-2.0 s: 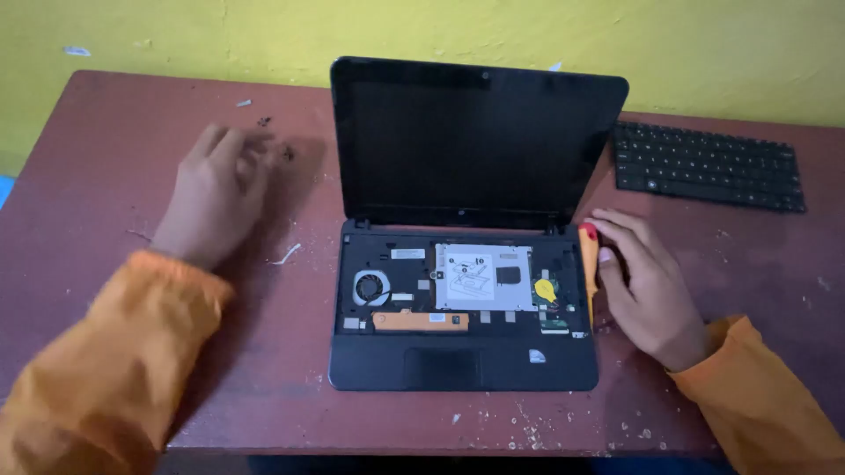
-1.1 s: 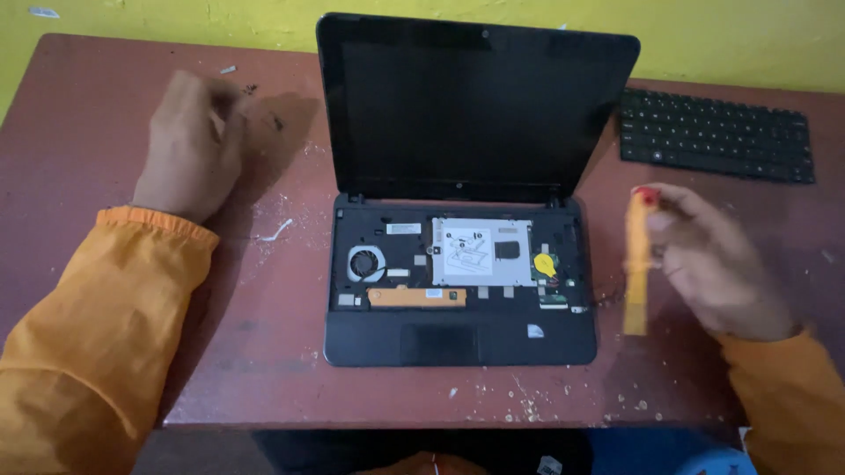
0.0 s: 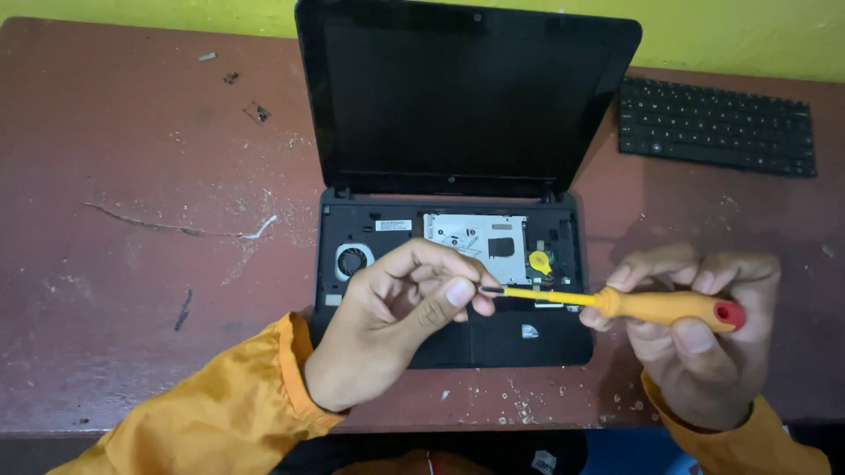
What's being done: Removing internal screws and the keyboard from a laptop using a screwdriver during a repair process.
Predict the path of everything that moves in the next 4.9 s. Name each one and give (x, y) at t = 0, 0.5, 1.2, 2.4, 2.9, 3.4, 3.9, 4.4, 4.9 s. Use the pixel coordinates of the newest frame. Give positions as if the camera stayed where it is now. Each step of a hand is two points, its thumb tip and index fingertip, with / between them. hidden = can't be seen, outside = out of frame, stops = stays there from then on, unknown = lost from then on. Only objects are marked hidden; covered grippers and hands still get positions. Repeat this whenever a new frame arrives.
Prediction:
yellow screwdriver with red cap: (617, 303) (615, 299) (606, 294) (639, 282) (631, 264) (546, 170) (480, 148) (487, 187) (468, 172)
small dark screw: (478, 286) (481, 290) (488, 297) (515, 271) (513, 252) (419, 177) (368, 158) (402, 200) (403, 215)
left hand: (464, 294)/(478, 279) (469, 298)/(481, 279) (476, 307)/(483, 286) (506, 283)/(515, 262) (505, 267)/(504, 237) (420, 192)/(420, 173) (368, 169)/(371, 154) (398, 208)/(403, 196) (402, 225)/(410, 198)
right hand: (684, 315)/(702, 283) (679, 306)/(688, 282) (665, 292)/(664, 271) (653, 304)/(651, 266) (647, 284)/(647, 254) (565, 188)/(571, 156) (484, 157)/(494, 135) (473, 201)/(473, 166) (453, 198)/(457, 147)

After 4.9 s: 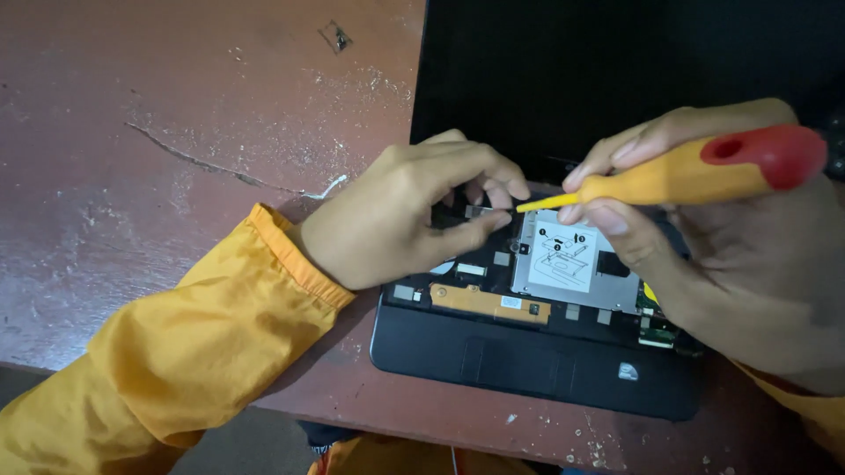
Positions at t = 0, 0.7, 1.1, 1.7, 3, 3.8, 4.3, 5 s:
yellow screwdriver with red cap: (640, 185) (645, 191) (610, 187) (589, 188) (584, 193) (581, 178) (568, 200) (570, 187)
small dark screw: (510, 211) (513, 223) (513, 226) (508, 230) hidden hidden hidden hidden
left hand: (505, 224)/(526, 193) (506, 224)/(524, 211) (510, 234)/(550, 191) (502, 238)/(538, 205) (525, 260)/(560, 193) (566, 211)/(601, 156) (550, 211)/(600, 189) (421, 93)/(439, 97)
right hand: (597, 211)/(632, 145) (608, 219)/(624, 160) (568, 221)/(575, 186) (552, 225)/(566, 173) (536, 195)/(652, 132) (621, 166)/(627, 119) (623, 187)/(576, 141) (556, 210)/(582, 104)

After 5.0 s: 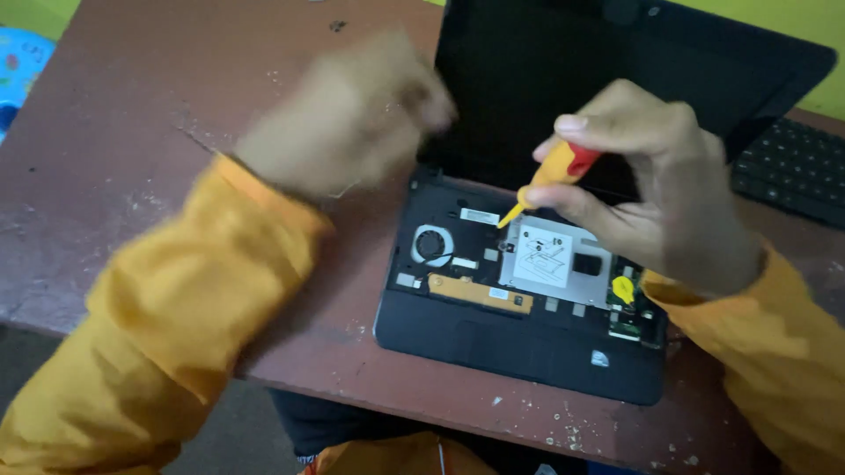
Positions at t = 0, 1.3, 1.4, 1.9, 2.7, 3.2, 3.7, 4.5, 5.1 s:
yellow screwdriver with red cap: (544, 182) (530, 199) (531, 189) (529, 172) (624, 153) (624, 154) (585, 144) (489, 161) (443, 167)
small dark screw: hidden hidden hidden hidden (466, 174) (467, 177) (466, 186) (421, 205) hidden
left hand: (430, 108)/(443, 113) (288, 5)/(286, 19) (298, 13)/(291, 19) (412, 124)/(410, 118) (458, 178)/(469, 167) (456, 187)/(451, 157) (459, 195)/(455, 145) (389, 215)/(449, 181) (434, 219)/(435, 173)
right hand: (534, 204)/(552, 116) (525, 249)/(529, 142) (520, 222)/(511, 116) (477, 207)/(522, 165) (600, 152)/(626, 134) (593, 150)/(620, 146) (517, 148)/(673, 89) (440, 175)/(550, 107) (433, 199)/(448, 102)

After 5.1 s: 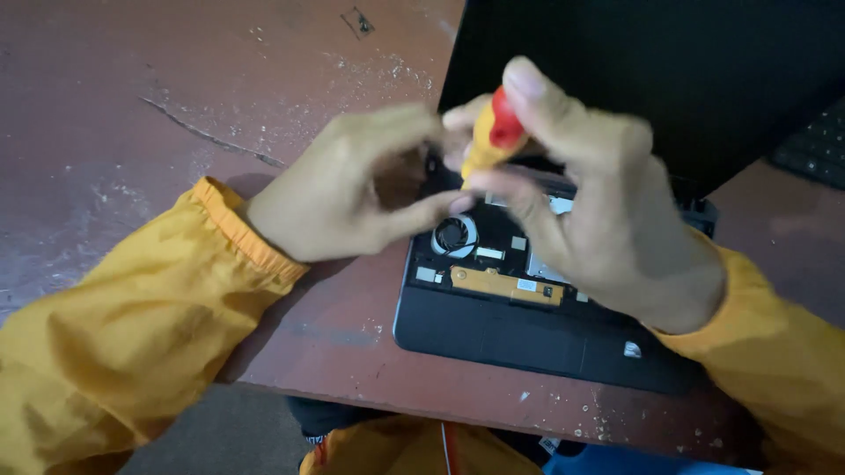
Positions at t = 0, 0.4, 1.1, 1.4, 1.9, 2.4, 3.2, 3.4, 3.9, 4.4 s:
yellow screwdriver with red cap: (485, 149) (489, 133) (490, 144) (483, 148) (492, 146) (479, 138) (508, 147) (564, 135) (644, 123) (688, 128)
left hand: (467, 208)/(469, 154) (479, 195)/(489, 153) (466, 190)/(510, 172) (474, 195)/(487, 124) (478, 194)/(483, 123) (463, 179)/(500, 120) (345, 70)/(395, 43) (303, 4)/outside (354, 9)/outside outside
right hand: (469, 186)/(496, 68) (520, 148)/(541, 64) (495, 147)/(494, 89) (470, 194)/(488, 81) (477, 188)/(516, 71) (504, 169)/(490, 55) (465, 185)/(501, 77) (527, 152)/(611, 12) (597, 134)/(721, 20) (614, 148)/(712, 70)

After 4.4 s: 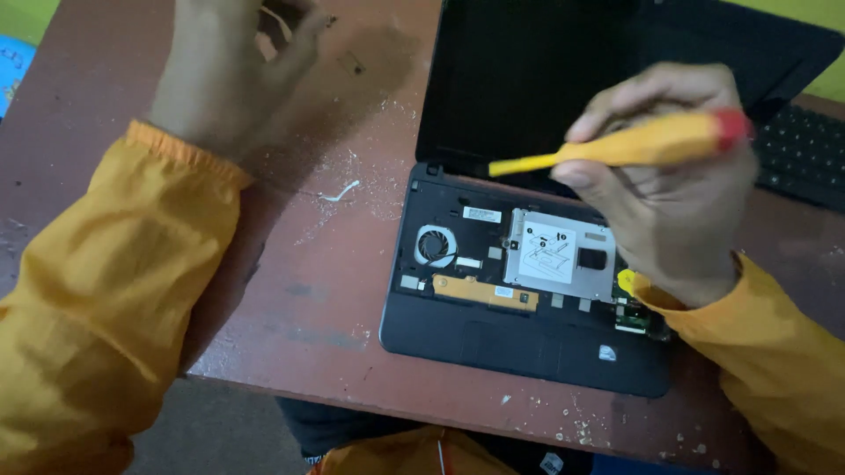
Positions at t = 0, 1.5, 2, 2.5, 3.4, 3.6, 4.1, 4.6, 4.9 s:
yellow screwdriver with red cap: (614, 149) (618, 183) (604, 213) (593, 219) (446, 247) (441, 234) (397, 226) (411, 224) (418, 220)
small dark screw: hidden (452, 166) (449, 163) (444, 228) hidden hidden hidden hidden hidden
left hand: (318, 13)/(304, 14) (442, 183)/(455, 136) (442, 179)/(451, 136) (446, 234)/(462, 200) (373, 317)/(400, 259) (374, 313)/(393, 252) (402, 266)/(397, 247) (403, 259)/(387, 254) (400, 253)/(399, 260)
right hand: (557, 169)/(625, 101) (586, 201)/(601, 177) (559, 231)/(589, 207) (514, 208)/(558, 223) (406, 280)/(460, 213) (410, 264)/(450, 183) (387, 253)/(359, 205) (403, 282)/(396, 158) (390, 244)/(414, 161)

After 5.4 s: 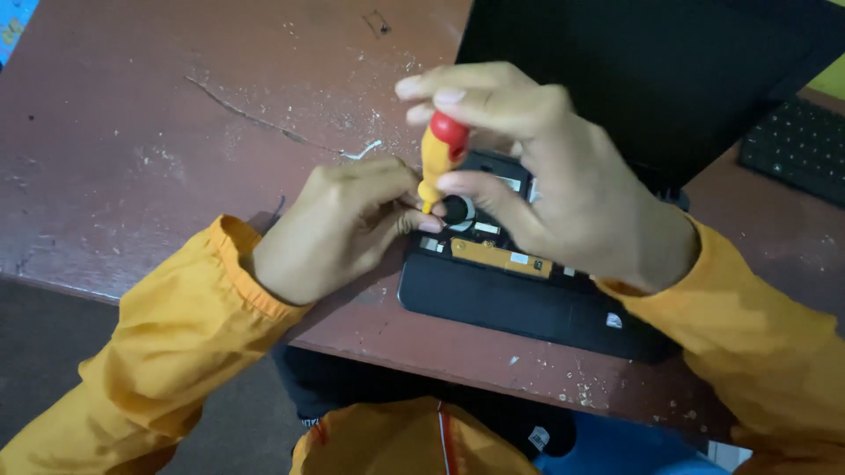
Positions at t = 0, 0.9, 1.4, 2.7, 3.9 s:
yellow screwdriver with red cap: (436, 169) (664, 122) (516, 184) (422, 198) (428, 161)
left hand: (440, 225)/(433, 212) (342, 111)/(353, 88) (409, 255)/(430, 216) (401, 241)/(417, 230) (433, 325)/(429, 208)
right hand: (447, 183)/(446, 104) (760, 74)/(737, 30) (511, 194)/(554, 141) (403, 231)/(398, 206) (446, 146)/(442, 117)

